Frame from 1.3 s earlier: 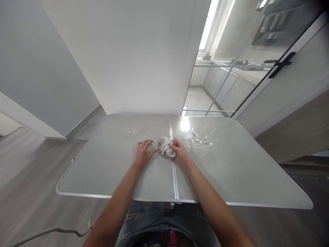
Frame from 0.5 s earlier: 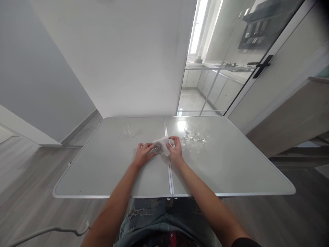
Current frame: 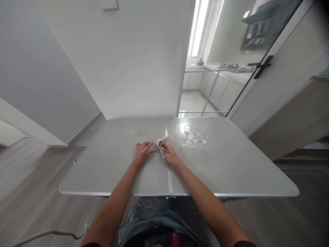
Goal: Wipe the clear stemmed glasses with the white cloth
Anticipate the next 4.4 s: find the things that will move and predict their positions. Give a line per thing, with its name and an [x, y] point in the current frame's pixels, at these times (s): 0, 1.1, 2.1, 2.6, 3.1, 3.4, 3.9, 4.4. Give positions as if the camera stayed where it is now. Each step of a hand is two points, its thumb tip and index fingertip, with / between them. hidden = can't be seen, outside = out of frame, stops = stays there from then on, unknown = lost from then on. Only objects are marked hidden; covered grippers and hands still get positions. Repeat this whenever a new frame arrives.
right hand: [163, 151]/[162, 147] [164, 155]/[162, 137] [164, 153]/[160, 138] [165, 154]/[159, 140] stops

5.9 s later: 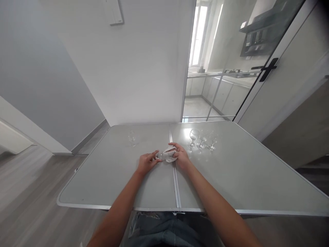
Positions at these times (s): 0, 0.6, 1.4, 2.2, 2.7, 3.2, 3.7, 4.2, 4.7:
white cloth: [170, 154] [170, 152] [168, 154] [175, 147] [168, 153] [169, 154] [173, 150] [169, 151] [171, 152]
clear stemmed glass: [163, 156] [161, 154] [162, 157] [163, 152] [162, 152] [168, 157] [169, 153] [169, 157] [170, 157]
left hand: [161, 160]/[159, 151] [160, 159]/[158, 150] [161, 162]/[160, 153] [158, 158]/[156, 149] [160, 156]/[161, 152] [166, 157]/[166, 167] [167, 160]/[168, 162] [169, 160]/[168, 165] [170, 161]/[168, 165]
right hand: [173, 157]/[168, 145] [171, 150]/[170, 143] [170, 155]/[166, 144] [179, 146]/[178, 141] [175, 148]/[169, 148] [171, 157]/[169, 149] [173, 148]/[175, 148] [171, 153]/[170, 150] [173, 153]/[173, 149]

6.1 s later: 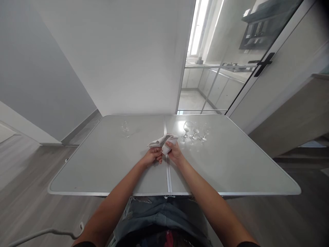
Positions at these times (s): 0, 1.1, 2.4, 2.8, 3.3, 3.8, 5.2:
white cloth: [164, 143] [164, 143] [160, 150] [159, 152] [157, 156] [156, 154] [156, 148]
clear stemmed glass: [163, 148] [163, 147] [158, 149] [157, 147] [155, 147] [152, 145] [150, 144]
left hand: [164, 152]/[161, 156] [164, 153]/[163, 155] [155, 143]/[155, 139] [157, 147]/[159, 139] [154, 145]/[152, 139] [154, 143]/[151, 139] [151, 142]/[148, 139]
right hand: [167, 142]/[167, 138] [165, 141]/[166, 140] [156, 150]/[156, 145] [155, 154]/[155, 148] [157, 153]/[157, 152] [157, 153]/[157, 151] [159, 147]/[160, 145]

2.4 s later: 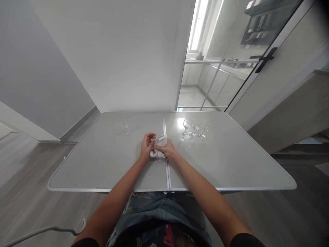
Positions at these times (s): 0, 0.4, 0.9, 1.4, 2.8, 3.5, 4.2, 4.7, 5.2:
clear stemmed glass: [157, 145] [156, 144] [154, 144] [151, 142] stops
left hand: [155, 140]/[155, 136] [156, 144]/[159, 136] [153, 142]/[151, 136] [153, 140]/[150, 136] stops
right hand: [155, 147]/[155, 142] [154, 151]/[154, 145] [157, 150]/[156, 149] [157, 150]/[156, 148] [159, 144]/[159, 142] [159, 145]/[158, 142] [158, 147]/[157, 145] stops

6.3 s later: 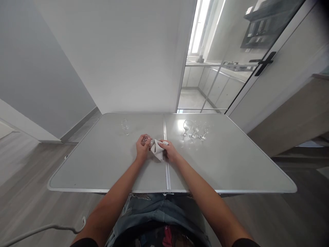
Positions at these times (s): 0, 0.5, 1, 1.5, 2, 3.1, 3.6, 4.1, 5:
white cloth: [158, 150] [158, 148] [162, 139] [162, 139] [162, 138] [163, 139] [163, 140] [163, 140] [160, 147]
left hand: [150, 139]/[149, 139] [150, 138]/[149, 139] [151, 139]/[145, 135] [152, 139]/[145, 135] [150, 138]/[143, 135] [151, 139]/[145, 136] [149, 138]/[143, 136] [149, 138]/[143, 135] [150, 139]/[149, 137]
right hand: [157, 144]/[157, 146] [158, 143]/[158, 144] [167, 137]/[167, 137] [167, 139]/[165, 139] [166, 139]/[164, 139] [167, 139]/[166, 138] [166, 139]/[166, 140] [166, 140]/[165, 140] [160, 142]/[161, 146]

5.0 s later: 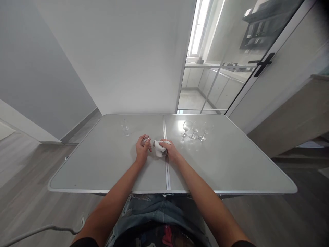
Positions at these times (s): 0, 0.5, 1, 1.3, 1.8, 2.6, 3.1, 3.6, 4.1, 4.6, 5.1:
white cloth: [160, 148] [162, 144] [163, 148] [162, 150] [166, 150] [192, 151] [192, 152] [192, 152] [192, 158] [170, 143] [162, 135]
clear stemmed glass: [151, 143] [152, 143] [152, 145] [154, 145] [159, 143] [193, 137] [194, 136] [191, 135] [189, 137] stops
clear stemmed glass: [125, 128] [125, 128] [125, 128] [125, 128] [125, 128] [125, 128] [125, 128] [125, 128] [124, 129] [148, 138] [153, 141]
left hand: [150, 140]/[149, 138] [150, 140]/[149, 137] [153, 142]/[147, 138] [158, 145]/[152, 139] [158, 149]/[153, 136] [152, 140]/[154, 143] [142, 136]/[143, 139] [127, 133]/[119, 131] [130, 130]/[123, 128] [150, 143]/[147, 137] [151, 146]/[149, 140]
right hand: [160, 143]/[160, 147] [167, 137]/[167, 142] [163, 147]/[160, 140] [159, 145]/[158, 144] [165, 146]/[163, 146] [190, 141]/[191, 141] [190, 140]/[191, 140] [189, 141]/[190, 141] [195, 146]/[194, 147] [182, 134]/[175, 137] [168, 133]/[166, 131]

